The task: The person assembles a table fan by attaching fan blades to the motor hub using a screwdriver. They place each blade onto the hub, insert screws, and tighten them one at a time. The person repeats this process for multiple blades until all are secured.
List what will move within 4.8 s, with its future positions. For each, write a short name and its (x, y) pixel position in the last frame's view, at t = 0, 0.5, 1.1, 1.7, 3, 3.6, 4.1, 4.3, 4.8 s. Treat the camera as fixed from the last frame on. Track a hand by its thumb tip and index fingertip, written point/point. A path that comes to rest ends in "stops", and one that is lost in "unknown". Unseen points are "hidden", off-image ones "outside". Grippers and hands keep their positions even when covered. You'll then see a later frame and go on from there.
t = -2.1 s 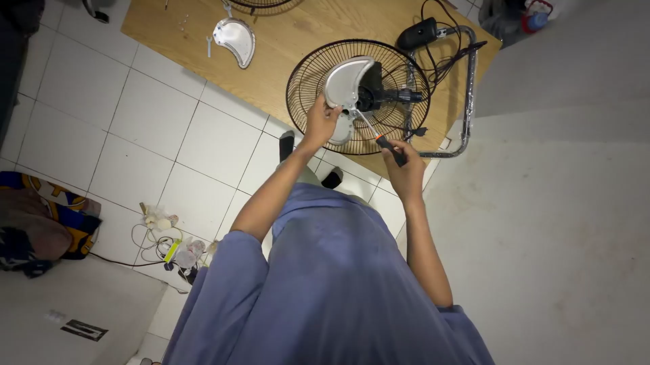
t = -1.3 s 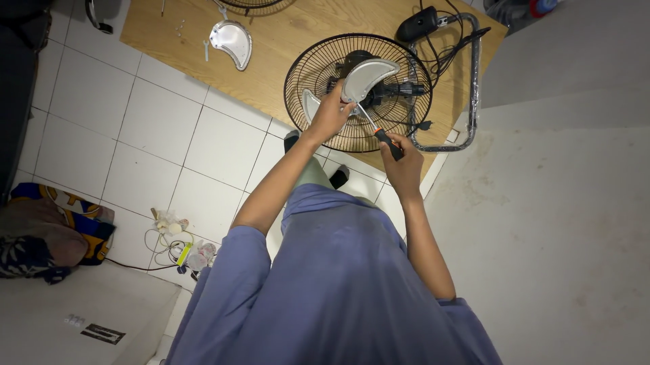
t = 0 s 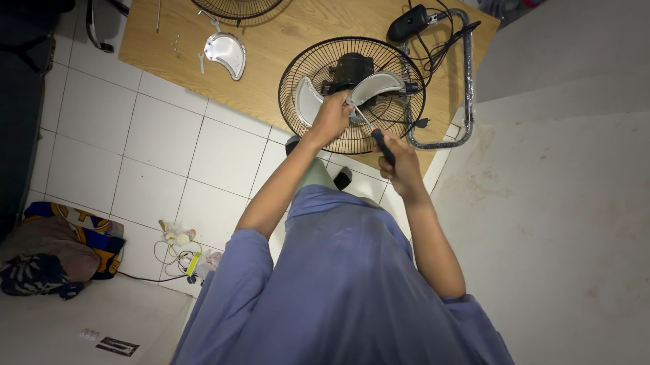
silver crescent fan blade: (374, 86) (379, 94) (376, 90) (368, 84) (360, 80) stops
left hand: (353, 106)/(356, 95) (351, 107)/(358, 101) (349, 105)/(355, 101) (350, 103)/(352, 96) (346, 102)/(348, 96) (347, 102)/(348, 97) (346, 102)/(347, 95) (346, 102)/(347, 92) (349, 113)/(346, 106)
right hand: (389, 139)/(378, 131) (370, 157)/(376, 140) (374, 149)/(392, 137) (382, 144)/(396, 130) (374, 146)/(376, 136) (385, 141)/(393, 131) (373, 141)/(387, 125) (378, 139)/(387, 124) (375, 136)/(390, 122)

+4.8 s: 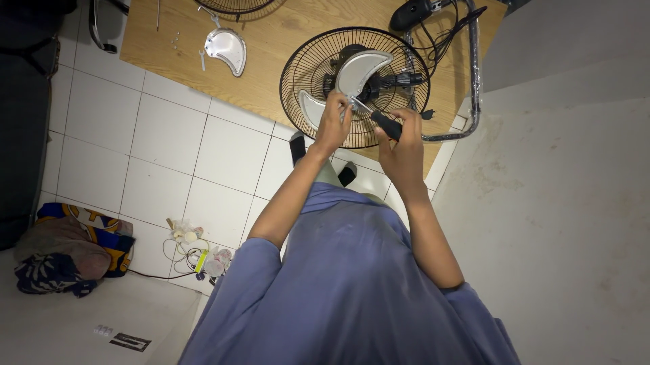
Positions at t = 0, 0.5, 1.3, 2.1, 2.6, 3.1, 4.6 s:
black and orange screwdriver: (379, 119) (378, 119) (380, 117) (383, 114) (383, 112) (383, 110) (394, 113)
right hand: (377, 129)/(393, 115) (381, 126)/(395, 111) (378, 130)/(386, 114) (381, 125)/(397, 106) (382, 121)/(398, 103) (379, 119)/(401, 99) (400, 118)/(410, 111)

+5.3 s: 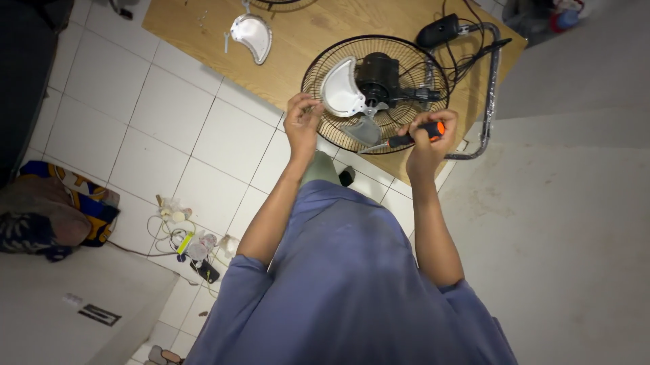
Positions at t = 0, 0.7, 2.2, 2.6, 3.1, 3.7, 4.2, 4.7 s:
black and orange screwdriver: (406, 139) (310, 136) (190, 81) (178, 65) (189, 58) (185, 46) (216, 20) (288, 96)
left hand: (320, 108)/(318, 106) (274, 111)/(273, 106) (139, 72)/(126, 50) (133, 34)/(135, 30) (171, 22)/(170, 19) (177, 27)/(177, 23) (155, 27)/(170, 27) (241, 39)/(251, 43)
right hand: (416, 125)/(433, 115) (285, 100)/(285, 110) (160, 56)/(160, 58) (147, 33)/(150, 38) (169, 18)/(170, 22) outside/(178, 9) outside/(242, 1) (309, 100)/(296, 96)

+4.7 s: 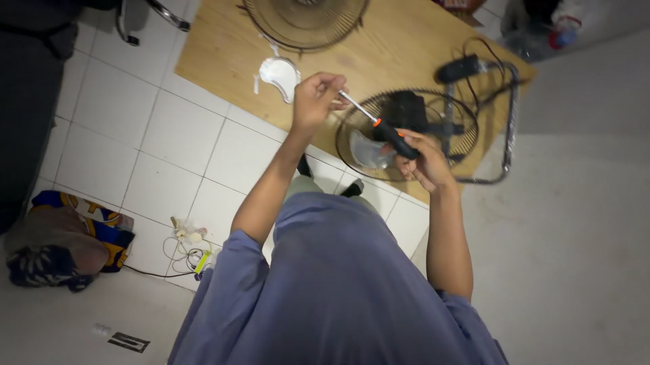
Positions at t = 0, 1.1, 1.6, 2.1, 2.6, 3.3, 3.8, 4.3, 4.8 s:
black and orange screwdriver: (385, 132) (436, 181) (433, 180) (432, 179) (433, 178) (427, 177) (435, 174) (442, 173) (435, 173)
silver crescent fan blade: (368, 152) (393, 124) (407, 126) (413, 128) (413, 130) (415, 132) (410, 127) stops
silver fan blade with hub: hidden (383, 165) (363, 156) (356, 150) (355, 148) (354, 145) (354, 149) (368, 163) (367, 163)
left hand: (340, 80)/(344, 82) (395, 140)/(390, 131) (405, 148)/(401, 143) stops
right hand: (410, 136)/(391, 131) (436, 188)/(437, 184) (432, 186)/(432, 184) (433, 185)/(431, 187) (433, 184)/(432, 183) (425, 186)/(430, 175) (432, 183)/(433, 171) (438, 182)/(454, 174) (436, 179)/(451, 173)

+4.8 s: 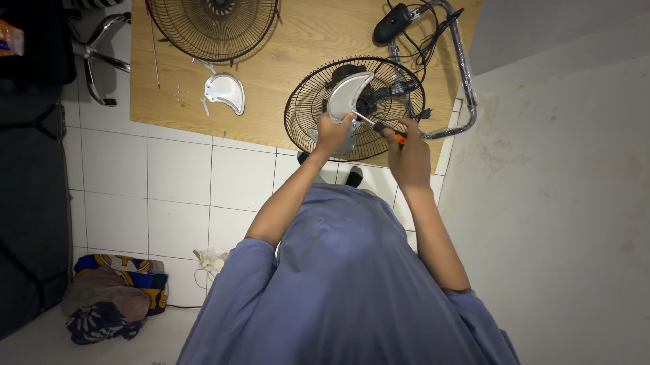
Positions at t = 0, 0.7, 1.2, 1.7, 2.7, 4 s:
black and orange screwdriver: (383, 129) (383, 128) (385, 127) (387, 126) (386, 128) (393, 148)
silver fan blade with hub: (330, 141) (314, 134) stops
right hand: (385, 135)/(399, 122) (388, 130)/(398, 118) (390, 139)/(392, 121) (392, 133)/(405, 120) (388, 140)/(394, 121) (366, 115)/(367, 118)

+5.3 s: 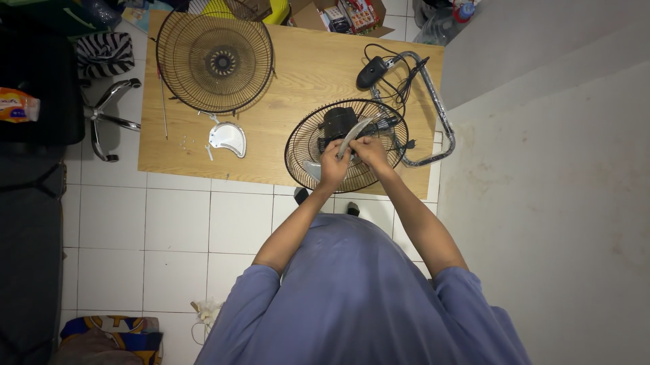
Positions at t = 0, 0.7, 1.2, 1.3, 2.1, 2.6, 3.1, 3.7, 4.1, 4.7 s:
black and orange screwdriver: hidden (399, 180) (337, 189) (318, 192) hidden hidden (246, 201) (206, 185) (217, 183) (214, 183)
silver crescent fan blade: (352, 135) (330, 135) (254, 163) (230, 169) (207, 143) (221, 138) (200, 148) stops
left hand: (349, 149)/(350, 144) (336, 154)/(335, 150) (271, 176)/(272, 175) (250, 181)/(254, 182) (216, 157)/(207, 150) (230, 148)/(226, 149) (211, 158)/(203, 151) (183, 181)/(184, 178) (164, 161)/(162, 160) (165, 162)/(162, 162)
right hand: (351, 141)/(353, 149) (342, 150)/(346, 151) (275, 174)/(281, 174) (257, 178)/(262, 180) (210, 181)/(210, 183) (225, 178)/(223, 179) (221, 162)/(220, 163) (183, 178)/(187, 180) (187, 172)/(188, 175) (184, 170)/(188, 172)

